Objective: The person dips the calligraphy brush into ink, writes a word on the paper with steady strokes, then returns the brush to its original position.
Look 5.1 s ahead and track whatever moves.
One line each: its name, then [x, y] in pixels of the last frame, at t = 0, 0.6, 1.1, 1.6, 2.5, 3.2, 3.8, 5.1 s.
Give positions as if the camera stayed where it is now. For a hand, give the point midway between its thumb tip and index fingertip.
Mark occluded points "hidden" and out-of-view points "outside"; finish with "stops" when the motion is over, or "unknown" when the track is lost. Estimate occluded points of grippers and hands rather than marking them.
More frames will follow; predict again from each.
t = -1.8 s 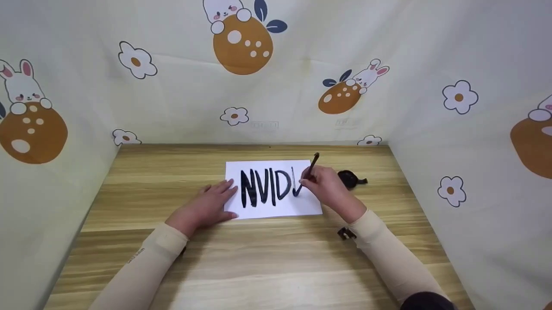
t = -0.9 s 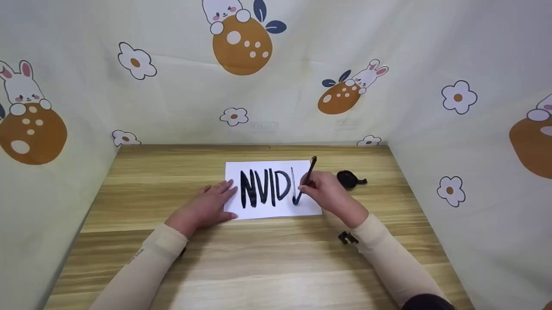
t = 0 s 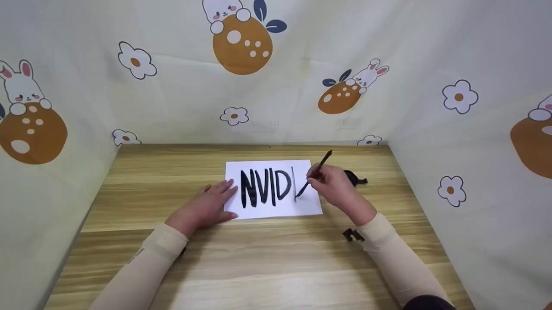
dark calligraphy brush: [314, 174] [324, 161] [320, 162] [317, 169] [317, 168] [316, 172] [315, 175] [327, 163]
right hand: [304, 181] [314, 167] [310, 165] [308, 172] [306, 174] [304, 179] [303, 184] [315, 166]

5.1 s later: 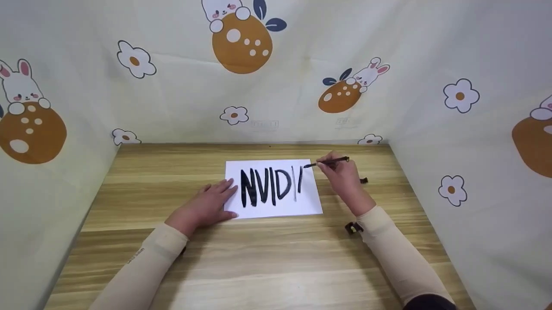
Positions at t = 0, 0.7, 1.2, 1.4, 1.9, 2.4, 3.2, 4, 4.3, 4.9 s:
right hand: [315, 165] [314, 169] [314, 171] [316, 172] [319, 176] [320, 179] [318, 169] [312, 172] [313, 171] [320, 170]

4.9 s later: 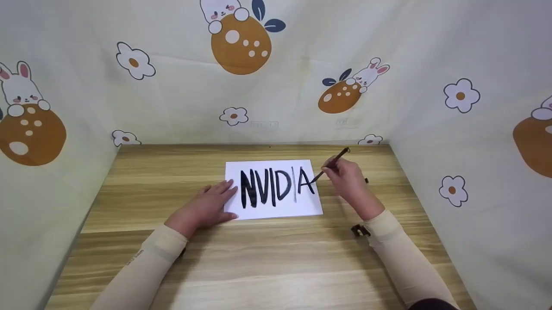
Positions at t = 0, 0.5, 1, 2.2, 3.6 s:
dark calligraphy brush: [329, 165] [336, 163] [345, 163] [368, 166] [361, 173]
right hand: [320, 171] [325, 169] [337, 167] [361, 160] [356, 173]

